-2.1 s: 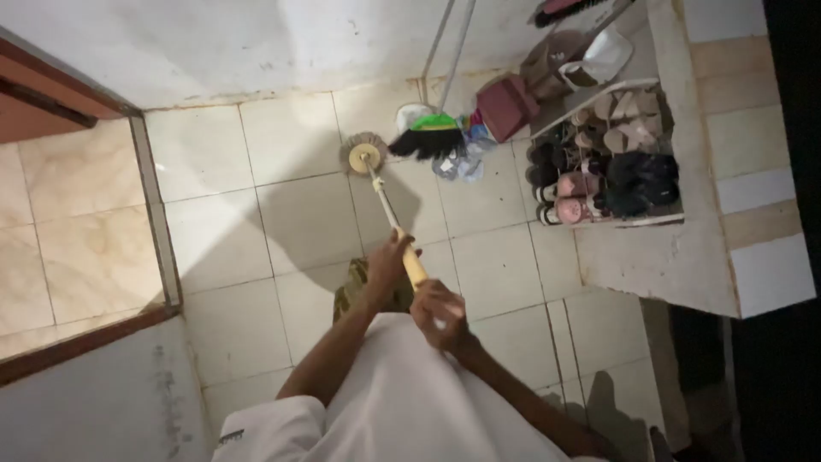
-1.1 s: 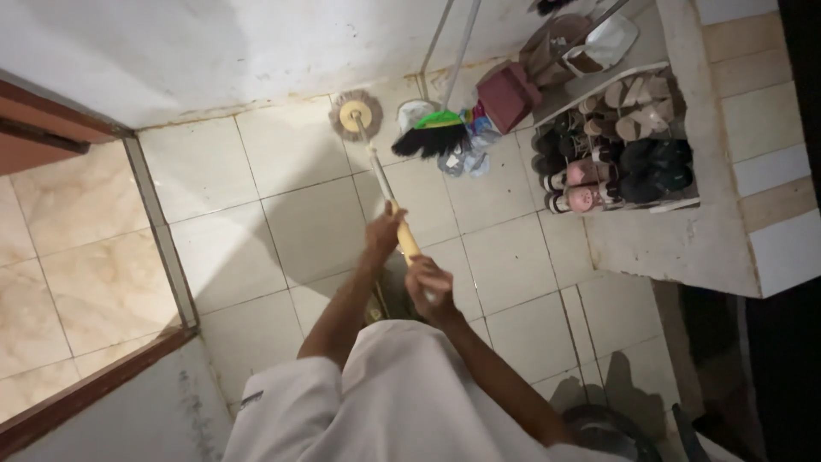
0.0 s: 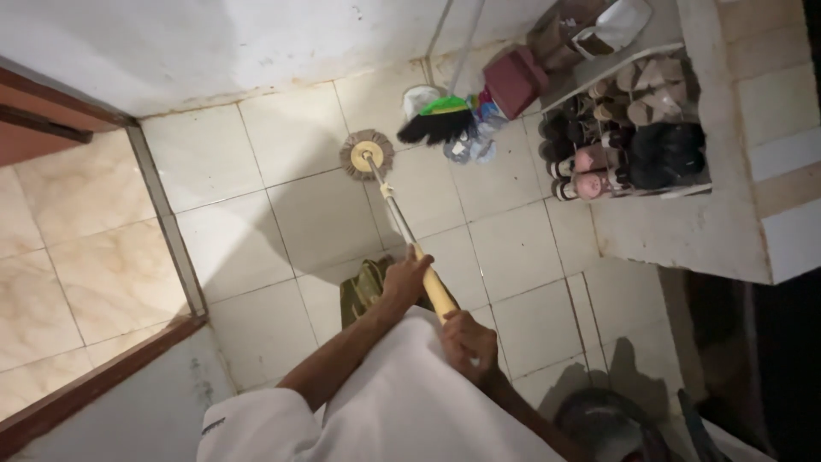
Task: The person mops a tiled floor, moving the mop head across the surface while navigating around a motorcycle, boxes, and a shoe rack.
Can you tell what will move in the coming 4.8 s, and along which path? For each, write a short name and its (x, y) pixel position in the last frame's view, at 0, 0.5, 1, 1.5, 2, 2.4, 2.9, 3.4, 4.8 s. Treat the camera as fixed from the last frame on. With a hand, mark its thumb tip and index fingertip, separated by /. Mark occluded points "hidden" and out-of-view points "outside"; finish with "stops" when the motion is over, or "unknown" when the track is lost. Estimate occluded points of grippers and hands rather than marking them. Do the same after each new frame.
spin mop with yellow handle: (399, 218) (396, 197) (400, 189) (453, 247) (459, 241) (451, 250) (481, 307) (498, 347) (534, 380)
left hand: (423, 274)/(431, 260) (421, 248)/(427, 227) (415, 230)/(421, 217) (482, 285)/(483, 265) (490, 271)/(488, 254) (478, 268)/(478, 254) (518, 312)/(512, 296) (528, 332)/(526, 324) (558, 344)/(550, 332)
right hand: (451, 337)/(449, 344) (460, 296)/(448, 300) (442, 290)/(444, 295) (563, 345)/(567, 352) (579, 326)/(581, 332) (569, 332)/(568, 334) (629, 398)/(632, 397) (646, 429)/(650, 429) (693, 409)/(700, 399)

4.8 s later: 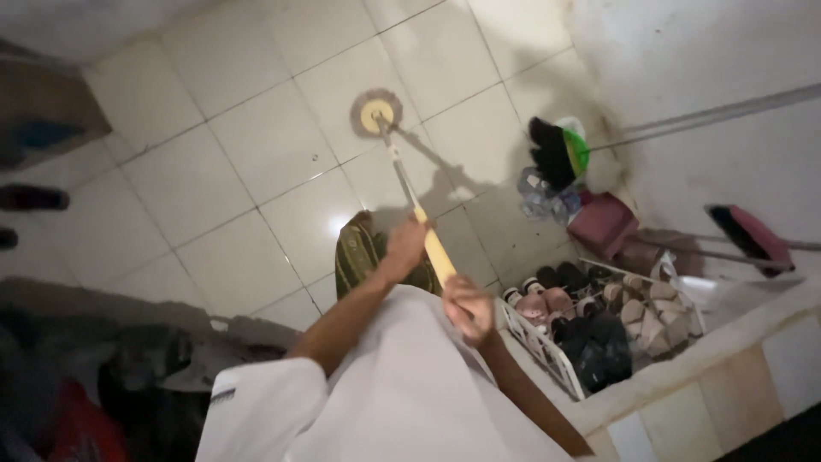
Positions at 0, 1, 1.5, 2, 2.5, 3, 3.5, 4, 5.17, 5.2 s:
spin mop with yellow handle: (405, 181) (300, 312) (254, 305) (240, 327) (236, 358) (185, 289) (179, 271) (112, 204) outside outside
left hand: (424, 236)/(433, 227) (372, 332)/(363, 320) (322, 313)/(320, 297) (312, 323)/(304, 314) (333, 364)/(315, 348) (268, 303)/(262, 295) (282, 296)/(266, 275) (211, 234)/(192, 220) (86, 219)/(73, 192) (84, 212)/(68, 185)
right hand: (450, 305)/(457, 317) (380, 430)/(390, 433) (313, 415)/(323, 418) (313, 417)/(323, 418) outside (255, 381)/(243, 367) (240, 365)/(230, 352) (197, 288)/(182, 272) (9, 262)/outside (4, 254)/outside

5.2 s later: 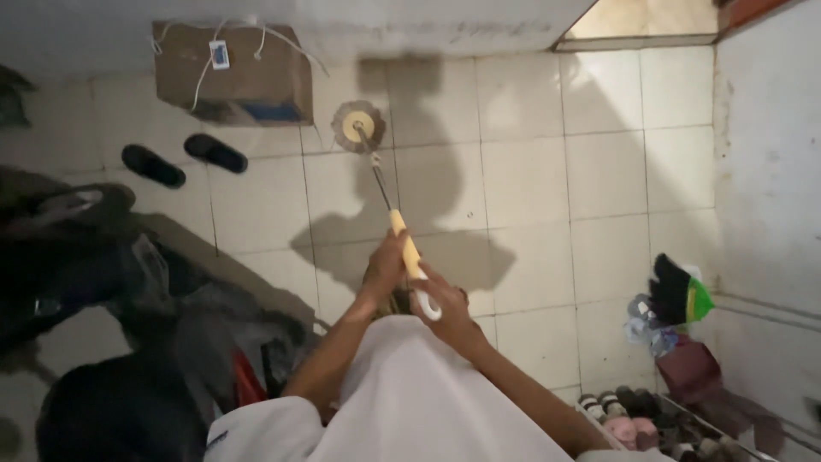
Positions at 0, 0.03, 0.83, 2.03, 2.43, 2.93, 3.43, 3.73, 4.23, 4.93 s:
spin mop with yellow handle: (384, 187) (381, 181) (394, 175) (402, 195) (399, 162) (393, 155) (404, 181) (410, 170) (423, 149) (445, 148)
left hand: (411, 257)/(408, 231) (409, 250)/(403, 222) (416, 258)/(413, 228) (420, 266)/(417, 244) (411, 223)/(416, 201) (408, 217)/(415, 193) (410, 245)/(420, 221) (417, 237)/(425, 212) (424, 216)/(434, 192) (442, 209)/(447, 189)
right hand: (413, 300)/(413, 285) (408, 290)/(407, 275) (411, 297)/(415, 283) (409, 311)/(414, 296) (412, 267)/(414, 251) (410, 260)/(412, 242) (415, 293)/(419, 277) (421, 281)/(424, 264) (427, 252)/(432, 234) (439, 251)/(448, 235)

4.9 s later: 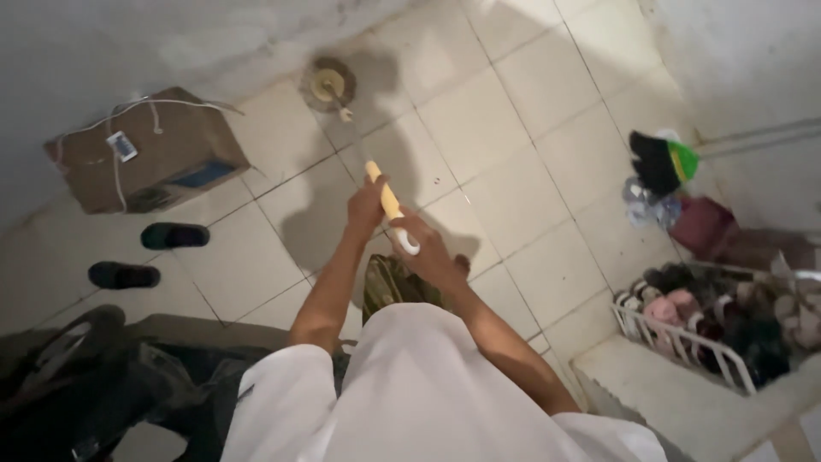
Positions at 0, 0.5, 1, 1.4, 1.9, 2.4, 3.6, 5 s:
spin mop with yellow handle: (359, 141) (415, 208) (472, 259) (471, 253) (462, 315) (439, 330) (412, 290) (297, 191)
left hand: (391, 197)/(386, 176) (432, 275)/(440, 251) (495, 329)/(496, 294) (485, 305)/(486, 280) (492, 344)/(493, 332) (481, 355)/(472, 335) (455, 314)/(447, 296) (345, 241)/(335, 223)
right hand: (395, 243)/(396, 224) (462, 332)/(459, 317) (540, 391)/(538, 370) (532, 369)/(531, 355) (561, 426)/(556, 418) (548, 434)/(539, 425) (515, 375)/(507, 364) (334, 301)/(330, 292)

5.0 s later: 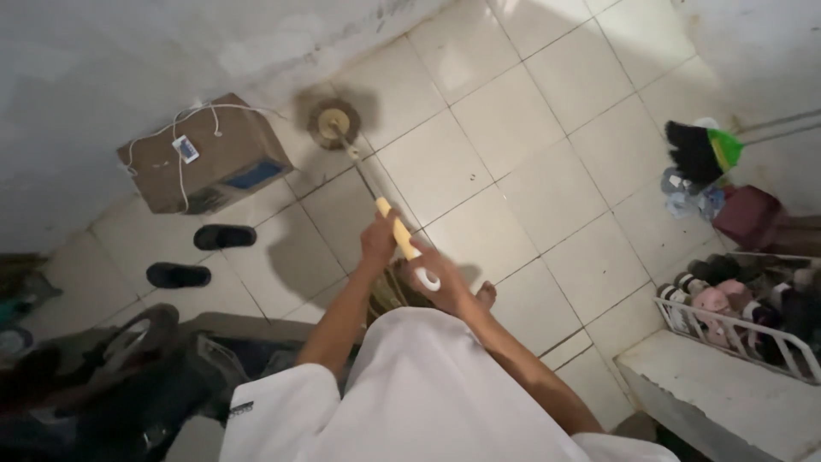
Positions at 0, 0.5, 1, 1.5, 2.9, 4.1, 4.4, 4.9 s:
spin mop with yellow handle: (368, 180) (409, 133) (433, 197) (459, 200) (568, 252) (605, 250) (630, 259) (704, 335)
left hand: (407, 229)/(396, 213) (431, 187)/(428, 169) (449, 259)/(445, 243) (477, 277)/(474, 250) (559, 307)/(559, 283) (615, 302)/(600, 279) (644, 311)/(629, 282) (713, 381)/(703, 351)
right hand: (411, 279)/(409, 270) (431, 231)/(428, 215) (456, 321)/(458, 306) (483, 323)/(486, 308) (589, 372)/(601, 360) (676, 360)/(672, 368) (697, 360)/(698, 365) outside

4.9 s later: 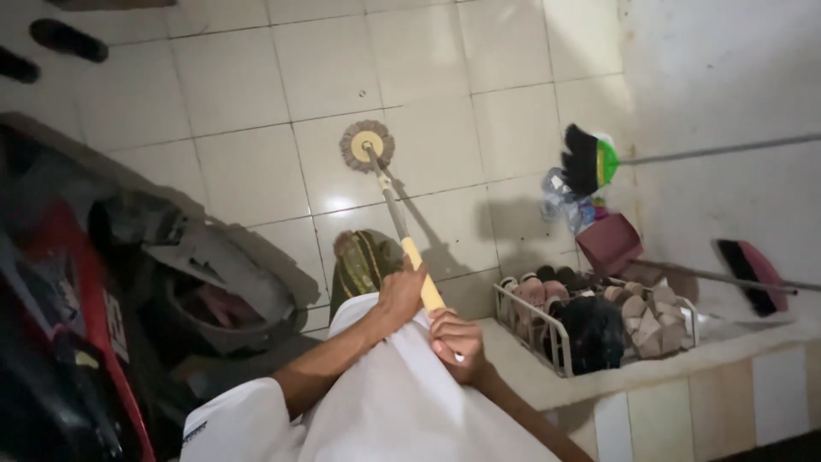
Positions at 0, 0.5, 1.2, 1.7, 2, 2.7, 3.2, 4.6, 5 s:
spin mop with yellow handle: (396, 213) (386, 203) (410, 233) (427, 204) (456, 251) (484, 264) (502, 258) (475, 235) (442, 183)
left hand: (419, 291)/(423, 260) (410, 266)/(415, 244) (422, 286)/(434, 266) (428, 269)/(442, 247) (452, 315)/(463, 301) (467, 323)/(482, 311) (480, 317)/(493, 308) (460, 296)/(471, 287) (429, 252)/(445, 232)
right hand: (433, 338)/(439, 347) (428, 320)/(436, 328) (445, 351)/(449, 361) (438, 318)/(442, 327) (471, 378)/(474, 390) (496, 388)/(490, 399) (509, 379)/(503, 390) (491, 358)/(488, 368) (442, 297)/(446, 302)

